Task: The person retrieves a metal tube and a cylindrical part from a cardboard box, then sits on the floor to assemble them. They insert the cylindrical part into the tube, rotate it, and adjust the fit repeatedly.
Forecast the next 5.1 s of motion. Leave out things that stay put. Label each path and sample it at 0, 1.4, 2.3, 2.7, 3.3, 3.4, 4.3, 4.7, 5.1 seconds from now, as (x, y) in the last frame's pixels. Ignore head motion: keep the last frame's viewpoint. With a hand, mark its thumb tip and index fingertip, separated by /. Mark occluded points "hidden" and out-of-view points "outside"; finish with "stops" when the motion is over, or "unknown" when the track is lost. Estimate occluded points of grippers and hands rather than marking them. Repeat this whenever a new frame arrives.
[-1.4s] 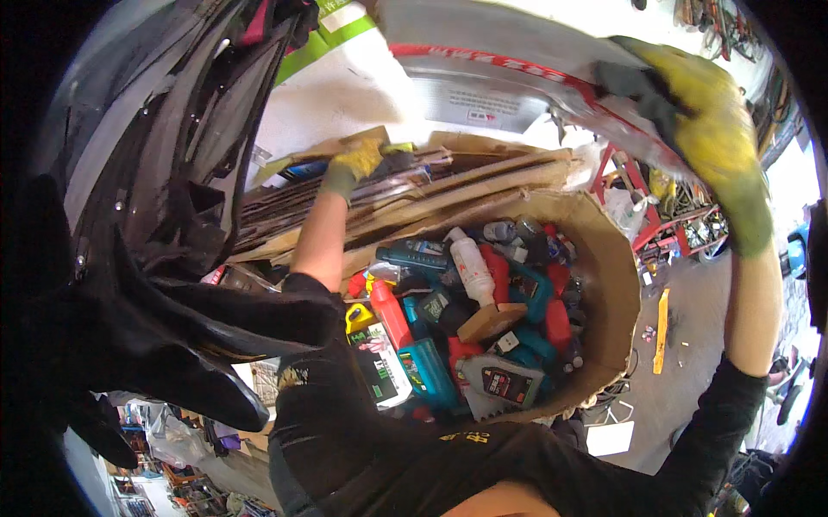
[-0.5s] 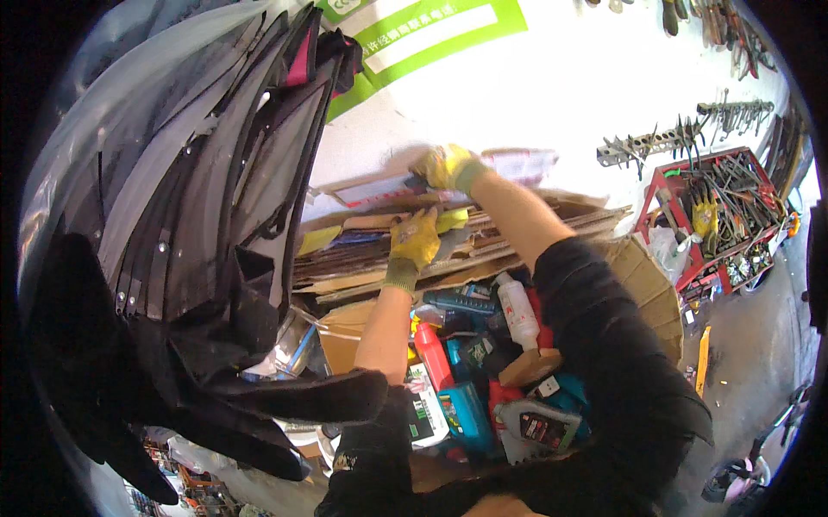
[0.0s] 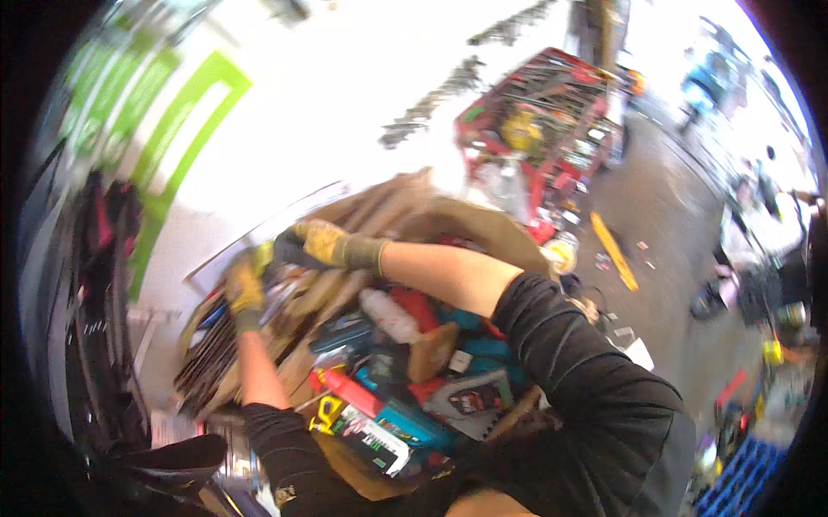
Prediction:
left hand: (252, 265)/(252, 250) (747, 354)/(749, 355) (766, 217)/(765, 223) (767, 222)/(770, 234) (793, 267)/(789, 280) (796, 282)/(790, 294) unknown
right hand: (286, 253)/(282, 247) (763, 427)/(764, 413) (787, 291)/(788, 282) (789, 299)/(789, 294) (789, 332)/(787, 328) (797, 340)/(794, 335) unknown

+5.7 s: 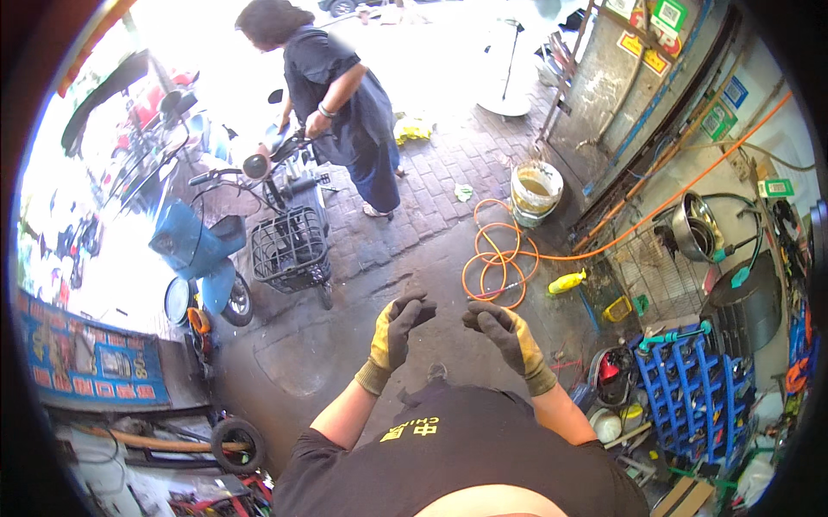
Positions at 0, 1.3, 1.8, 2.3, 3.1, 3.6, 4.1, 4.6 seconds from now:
left hand: (413, 303)/(424, 296) (439, 164)/(451, 165) (417, 215)/(427, 218) (372, 214)/(387, 219) (344, 160)/(359, 167) (330, 165)/(344, 167) (348, 135)/(362, 139) (418, 67)/(433, 72)
right hand: (484, 319)/(473, 309) (461, 151)/(460, 148) (470, 239)/(460, 234) (426, 212)/(416, 213) (409, 153)/(401, 155) (471, 162)/(461, 164) (486, 158)/(478, 159) (530, 106)/(522, 107)

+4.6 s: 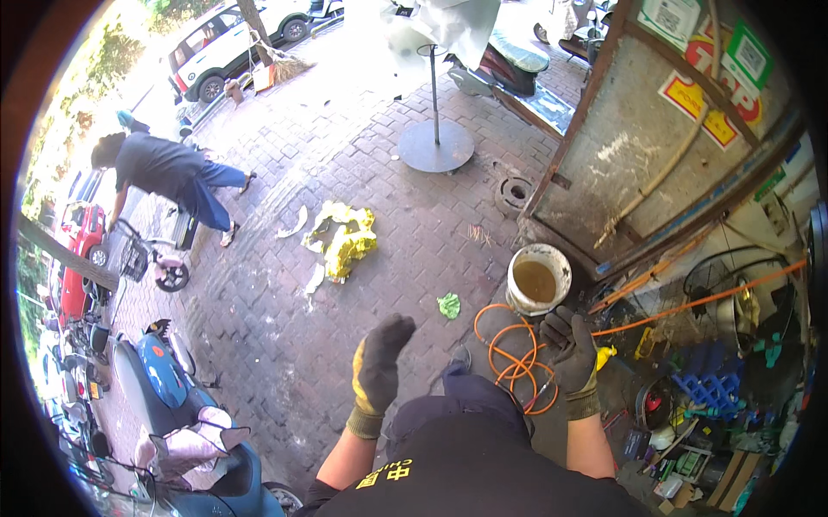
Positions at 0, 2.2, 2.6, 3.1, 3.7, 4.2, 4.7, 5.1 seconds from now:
left hand: (368, 336)/(395, 317) (314, 179)/(327, 171) (275, 146)/(280, 140) (271, 119)/(269, 123) (253, 161)/(242, 186) (340, 279)/(334, 286) (464, 409)/(453, 413) (571, 474)/(562, 482)
right hand: (583, 318)/(564, 309) (424, 135)/(409, 144) (340, 94)/(331, 106) (288, 98)/(284, 110) (226, 136)/(224, 157) (286, 277)/(301, 296) (403, 471)/(427, 465) outside

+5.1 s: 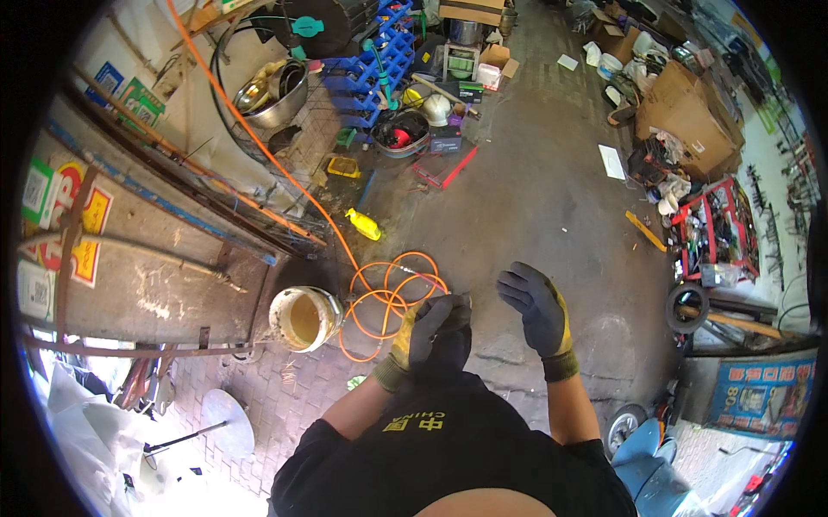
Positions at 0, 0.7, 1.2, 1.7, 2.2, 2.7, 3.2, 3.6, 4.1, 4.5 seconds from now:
left hand: (444, 303)/(460, 301) (523, 118)/(521, 123) (463, 85)/(469, 91) (476, 46)/(471, 59) (475, 47)/(477, 53) (470, 49)/(473, 52) (546, 45)/(543, 47) (561, 50)/(557, 52) (572, 43)/(570, 44) (569, 33)/(567, 33)
right hand: (535, 284)/(517, 268) (553, 123)/(536, 120) (492, 61)/(479, 62) (508, 31)/(495, 26) (527, 26)/(517, 23) (519, 30)/(508, 27) (537, 34)/(532, 42) (543, 52)/(539, 57) (549, 28)/(541, 26) (542, 13)/(535, 15)

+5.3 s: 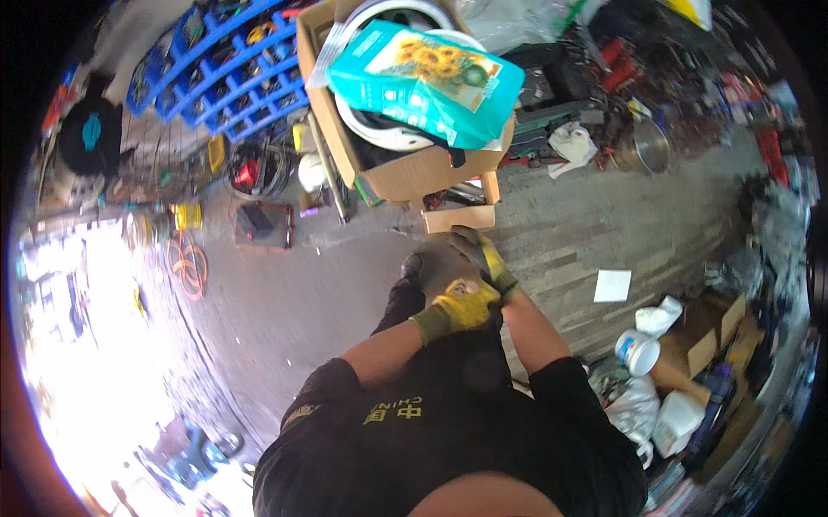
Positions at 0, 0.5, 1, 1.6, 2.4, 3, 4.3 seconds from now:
metal shock absorber tube: (455, 196) (455, 196) (440, 180) (453, 179) (451, 190) (391, 244) (395, 254)
left hand: (485, 312)/(489, 304) (478, 285)/(484, 268) (429, 274)/(407, 251) (447, 264)/(446, 249) (440, 279)/(445, 264) (405, 240)/(398, 234) (397, 247)/(396, 246)
right hand: (461, 237)/(454, 226) (484, 215)/(481, 211) (451, 190)/(459, 174) (452, 186)/(456, 180) (447, 196)/(445, 187) (399, 258)/(396, 249) (437, 181)/(438, 179)

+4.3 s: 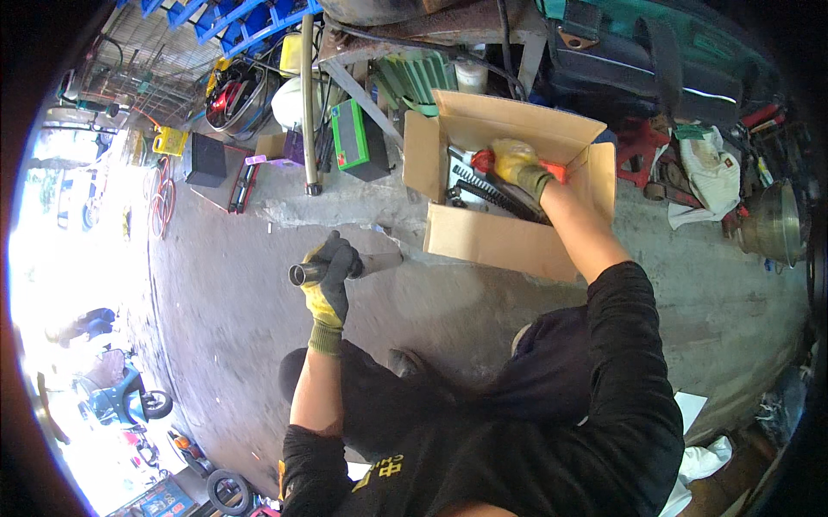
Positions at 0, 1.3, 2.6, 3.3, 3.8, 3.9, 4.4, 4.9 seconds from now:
metal shock absorber tube: (344, 268) (369, 263) (392, 235) (390, 226) (384, 223) (384, 224) (402, 217) (405, 210)
small red part: (484, 160) (447, 176) (447, 176) (447, 176) (447, 176) hidden hidden hidden
left hand: (348, 253)/(349, 249) (423, 263)/(410, 233) (424, 242)/(418, 223) (425, 232)/(420, 211) (420, 223)/(418, 209) (418, 221)/(414, 206) (422, 218)/(421, 200) (430, 211)/(423, 190)
right hand: (489, 160)/(493, 159) (343, 284)/(351, 265) (396, 254)/(402, 242) (381, 243)/(388, 228) (379, 232)/(386, 221) (378, 231)/(385, 219) (397, 215)/(405, 202) (420, 195)/(433, 181)

